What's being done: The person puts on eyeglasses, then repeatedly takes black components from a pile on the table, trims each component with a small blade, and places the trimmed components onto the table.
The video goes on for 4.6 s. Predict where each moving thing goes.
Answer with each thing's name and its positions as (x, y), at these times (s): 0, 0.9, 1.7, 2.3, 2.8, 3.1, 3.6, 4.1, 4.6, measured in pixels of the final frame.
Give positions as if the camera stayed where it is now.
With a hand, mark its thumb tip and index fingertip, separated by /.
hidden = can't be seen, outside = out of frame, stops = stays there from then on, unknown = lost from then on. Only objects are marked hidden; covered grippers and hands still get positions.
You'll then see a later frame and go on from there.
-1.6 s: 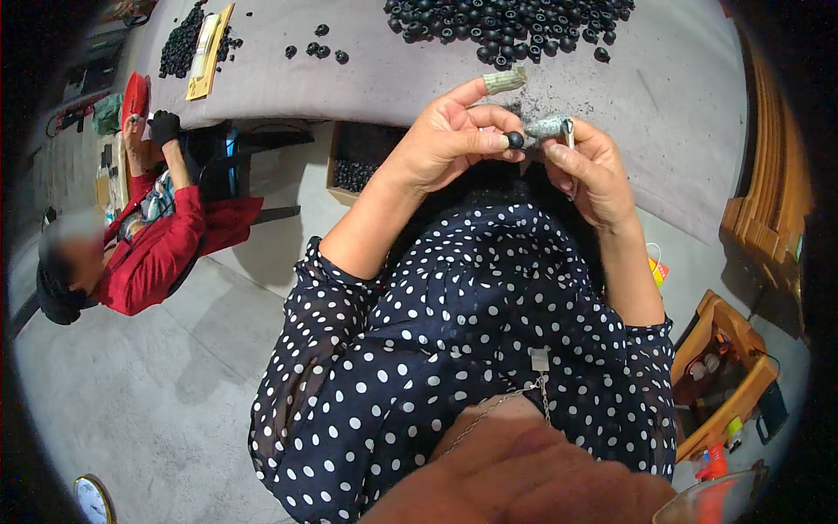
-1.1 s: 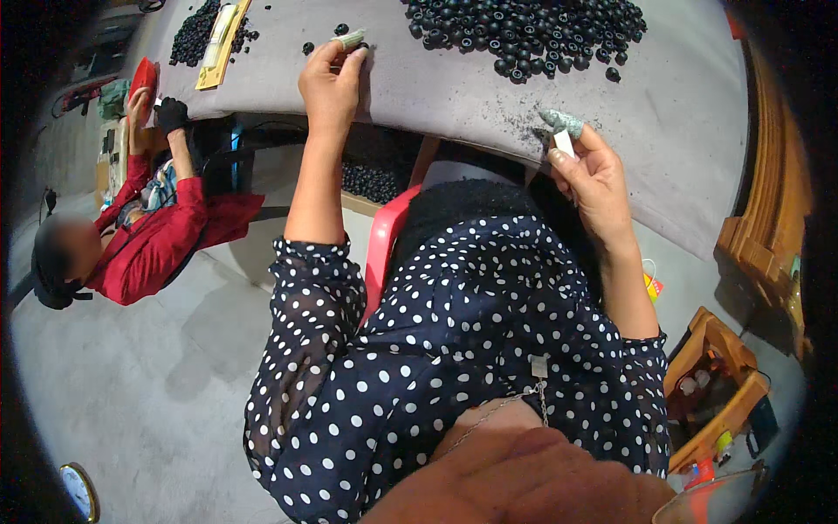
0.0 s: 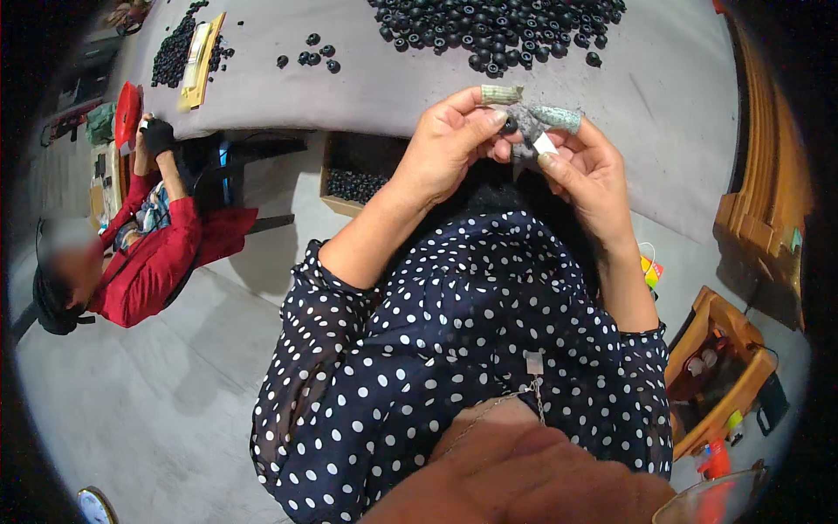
small white-handled blade: (543, 145) (534, 162) stops
small round black component: (509, 124) (514, 138) (515, 139) (513, 142) (519, 142) (517, 143) (517, 145) stops
left hand: (499, 115)/(512, 100) (503, 123)/(518, 99) (508, 126)/(521, 96) (508, 130)/(518, 94) stops
right hand: (545, 158)/(540, 123) (537, 172)/(521, 136) (536, 171)/(521, 141) (534, 172)/(516, 142) (538, 172)/(520, 138) (535, 177)/(518, 137) stops

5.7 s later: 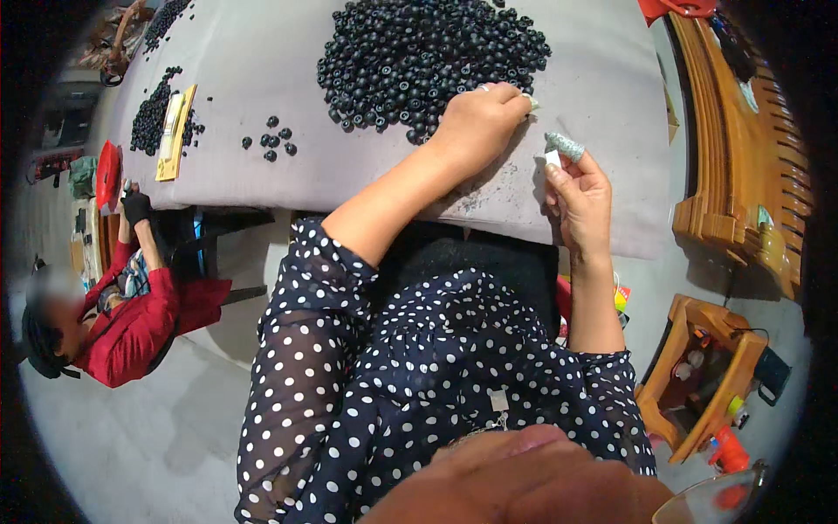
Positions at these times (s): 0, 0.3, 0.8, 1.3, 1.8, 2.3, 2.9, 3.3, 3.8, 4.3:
small white-handled blade: (553, 159) (551, 154) (463, 201) (455, 209) (456, 212) (476, 214) (478, 221) (475, 224) (473, 214) (485, 200)
small round black component: hidden hidden (442, 177) (430, 187) (432, 189) (456, 207) (458, 202) (441, 202) (421, 202) (367, 184)
left hand: (516, 117)/(524, 107) (518, 131)/(524, 122) (433, 170)/(445, 164) (426, 183)/(440, 174) (427, 185)/(437, 176) (445, 200)/(458, 187) (448, 197)/(458, 184) unknown
right hand: (551, 165)/(550, 142) (546, 164)/(546, 143) (465, 210)/(460, 170) (454, 215)/(445, 188) (455, 220)/(443, 191) (476, 224)/(460, 206) (480, 229)/(460, 202) (476, 234)/(460, 206) (471, 226)/(457, 204) (482, 209)/(474, 186)

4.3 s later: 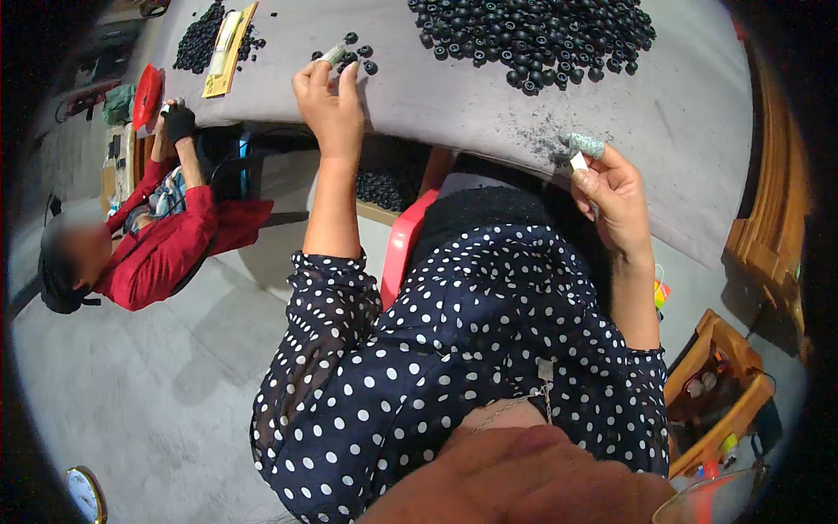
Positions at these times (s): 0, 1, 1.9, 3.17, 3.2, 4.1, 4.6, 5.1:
small white-handled blade: (579, 162) (577, 155) (556, 176) (559, 174) (559, 174) (580, 164) (598, 150) (586, 152)
small round black component: (460, 116) (356, 75) stops
small round black component: hidden hidden (553, 146) (557, 152) (556, 152) (450, 81) (394, 56) (394, 56)
left hand: (357, 71)/(346, 61) (512, 111)/(508, 107) (532, 129)/(543, 133) (538, 141)/(549, 136) (538, 140)/(549, 136) (456, 98)/(457, 83) (511, 80)/(516, 67) (512, 92)/(516, 78)
right hand: (575, 171)/(569, 146) (575, 167)/(566, 142) (554, 188)/(550, 154) (561, 180)/(550, 169) (561, 180)/(549, 169) (577, 177)/(569, 149) (594, 159)/(591, 135) (580, 161)/(575, 141)

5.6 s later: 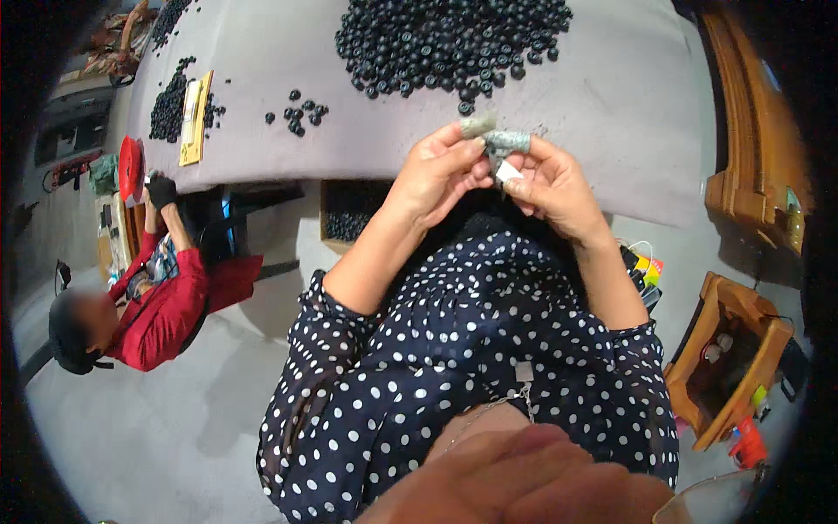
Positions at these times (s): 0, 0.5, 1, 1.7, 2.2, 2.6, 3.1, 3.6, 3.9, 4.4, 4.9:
small white-handled blade: (507, 172) (503, 178) (501, 177) (508, 165) (531, 143) (524, 146) (512, 166) (502, 172) (503, 172) (503, 174) (511, 167)
small round black component: (487, 148) (485, 153) (488, 155) (471, 150) (385, 133) (320, 127) stops
small round black component: (466, 109) (466, 109) (466, 109) (466, 109) (466, 109) (470, 120) (474, 137) (487, 149) (487, 153) (487, 155) (479, 151)
left hand: (476, 143)/(487, 128) (473, 150)/(492, 136) (474, 151)/(491, 137) (457, 145)/(468, 130) (366, 115)/(360, 106) (470, 119)/(466, 106) (462, 129)/(468, 129) (473, 139)/(482, 134) (475, 144)/(485, 136) (476, 147)/(485, 135) (469, 144)/(480, 134)
right hand: (509, 179)/(494, 148) (505, 187)/(489, 154) (505, 183)/(487, 163) (508, 171)/(495, 156) (528, 150)/(521, 128) (522, 155)/(514, 135) (511, 175)/(502, 139) (506, 180)/(491, 148) (506, 181)/(489, 151) (505, 182)/(487, 152) (509, 174)/(497, 164)

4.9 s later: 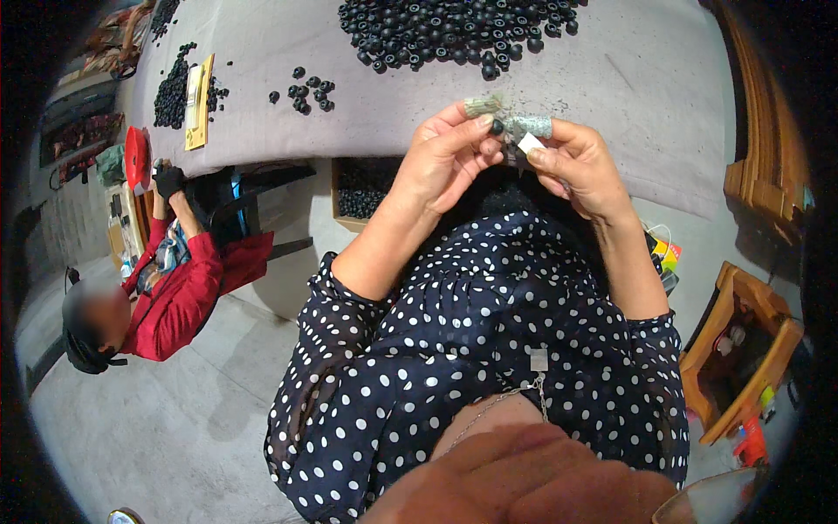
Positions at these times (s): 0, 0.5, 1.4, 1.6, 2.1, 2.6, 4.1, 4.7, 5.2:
small white-handled blade: (530, 144) (549, 127) (543, 127) (535, 141) (524, 151) (524, 153) (529, 151) (526, 154) (553, 121)
small round black component: (496, 127) (434, 112) (339, 102) stops
small round black component: (490, 72) (490, 72) (485, 90) (485, 105) (507, 125) (506, 128) (508, 136) (505, 134) (407, 102)
left hand: (485, 120)/(497, 109) (341, 101)/(332, 95) (488, 94)/(487, 85) (481, 98)/(491, 93) (491, 111)/(507, 111) (489, 116)/(506, 111) (495, 125)/(514, 115) (493, 125)/(512, 113) (323, 104)/(319, 98)
right hand: (528, 152)/(515, 141) (546, 135)/(539, 112) (542, 137)/(533, 115) (533, 152)/(526, 119) (525, 160)/(515, 129) (526, 159)/(510, 129) (531, 158)/(512, 132) (531, 159)/(512, 132) (549, 131)/(539, 103)

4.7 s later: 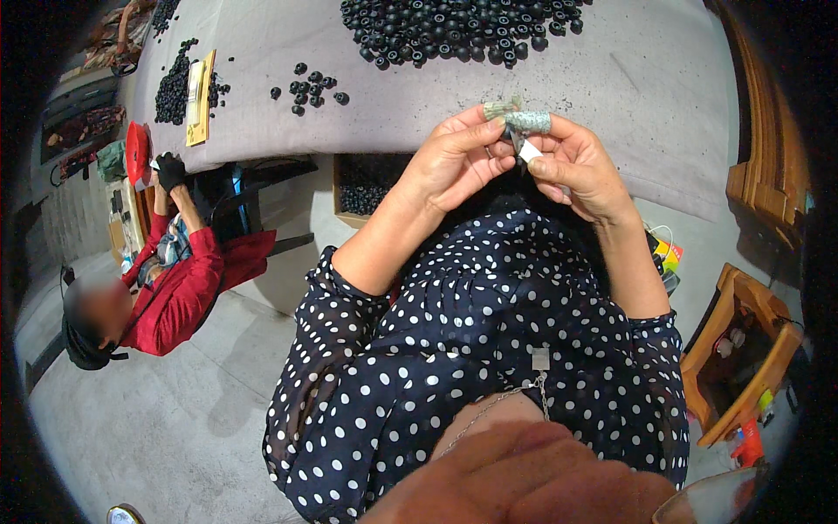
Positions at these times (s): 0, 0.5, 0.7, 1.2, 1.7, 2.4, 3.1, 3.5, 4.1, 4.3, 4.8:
small white-handled blade: (529, 152) (556, 119) (554, 118) (552, 121) (539, 133) (526, 149) (525, 155) (525, 158) (529, 149) (528, 154) (527, 156)
small round black component: (508, 131) (412, 99) (379, 92) (312, 83) stops
small round black component: hidden hidden hidden hidden (481, 103) (505, 124) (505, 131) (505, 135) (506, 139) (504, 136) (506, 142)
left hand: (496, 122)/(515, 110) (325, 100)/(320, 94) (323, 94)/(317, 89) (429, 61)/(416, 52) (470, 102)/(478, 93) (490, 118)/(503, 108) (495, 124)/(507, 113) (495, 127)/(510, 115) (497, 129)/(517, 115) stops
right hand: (533, 156)/(514, 130) (552, 129)/(542, 101) (551, 128)/(543, 105) (552, 128)/(544, 105) (540, 142)/(531, 116) (526, 161)/(514, 128) (525, 166)/(511, 131) stops

